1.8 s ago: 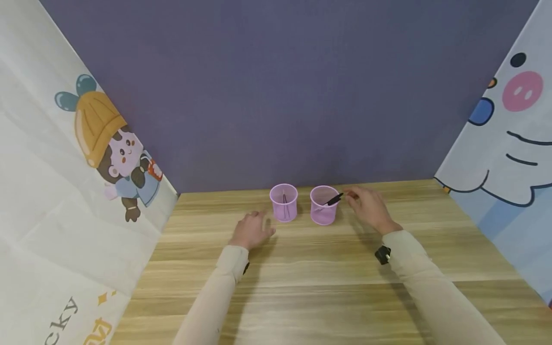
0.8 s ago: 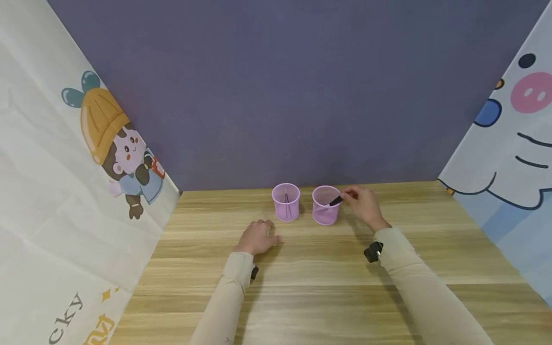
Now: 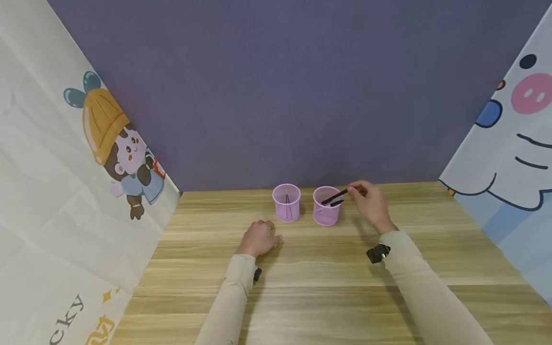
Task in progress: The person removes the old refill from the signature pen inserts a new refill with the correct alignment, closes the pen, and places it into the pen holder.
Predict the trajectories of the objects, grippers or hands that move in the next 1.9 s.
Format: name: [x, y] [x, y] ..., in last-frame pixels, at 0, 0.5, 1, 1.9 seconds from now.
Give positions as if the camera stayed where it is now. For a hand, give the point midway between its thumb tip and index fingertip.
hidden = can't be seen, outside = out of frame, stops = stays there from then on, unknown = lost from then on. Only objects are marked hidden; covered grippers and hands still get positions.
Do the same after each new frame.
black signature pen: [335, 196] [337, 191] [328, 191] [319, 185]
left hand: [279, 233] [279, 232] [297, 208] [309, 188]
right hand: [352, 188] [358, 184] [350, 184] [333, 182]

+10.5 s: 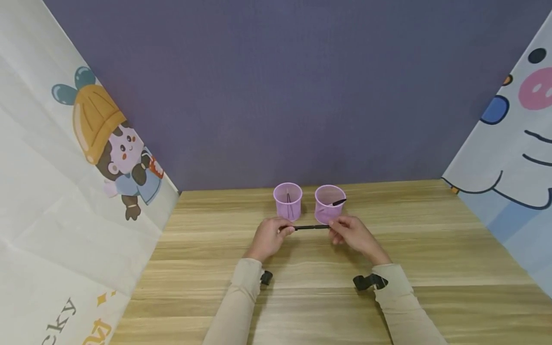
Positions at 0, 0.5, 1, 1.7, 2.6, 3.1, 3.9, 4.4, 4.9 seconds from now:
black signature pen: [314, 227] [314, 228] [314, 227] [316, 227] [322, 226] [323, 225] [329, 214] stops
black pen barrel: hidden hidden hidden hidden [299, 228] [298, 227] [301, 217] stops
left hand: [297, 229] [297, 229] [297, 230] [297, 230] [296, 229] [296, 229] [299, 219] stops
right hand: [333, 228] [333, 230] [333, 230] [333, 229] [334, 228] [335, 226] [340, 214] stops

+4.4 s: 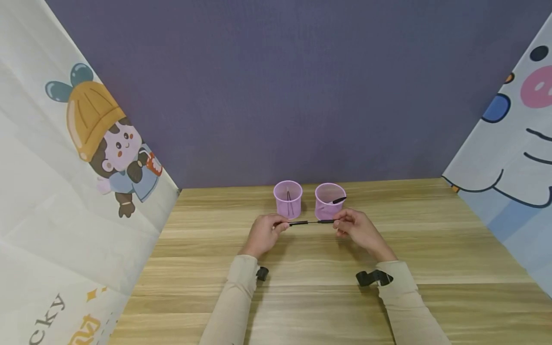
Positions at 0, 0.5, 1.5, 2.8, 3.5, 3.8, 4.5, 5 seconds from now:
black pen barrel: [294, 223] [292, 222] [289, 222] [287, 225] [288, 232] [287, 233] [287, 237] [286, 239]
left hand: [291, 225] [290, 225] [287, 224] [285, 226] [287, 232] [287, 235] [285, 240] [284, 241]

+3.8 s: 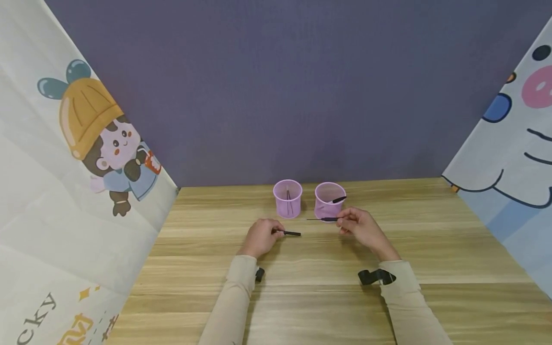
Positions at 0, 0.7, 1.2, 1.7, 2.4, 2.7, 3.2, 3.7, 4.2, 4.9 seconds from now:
left hand: [287, 235] [284, 239] [283, 241] [284, 242] [288, 238] [291, 230] [297, 226] stops

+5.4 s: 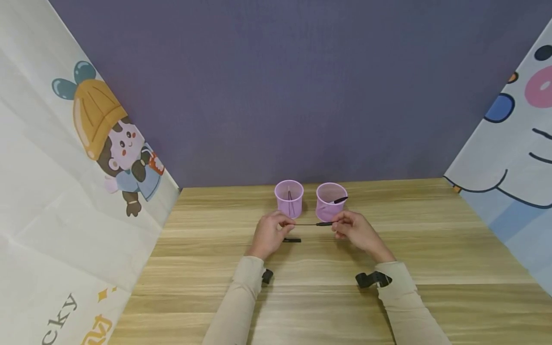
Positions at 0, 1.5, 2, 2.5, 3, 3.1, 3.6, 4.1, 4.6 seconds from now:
thin pen refill: [305, 224] [300, 224] [298, 224] [295, 225] [292, 227] [291, 228] stops
left hand: [297, 226] [289, 225] [287, 226] [285, 228] [282, 229] [281, 229] [279, 232] stops

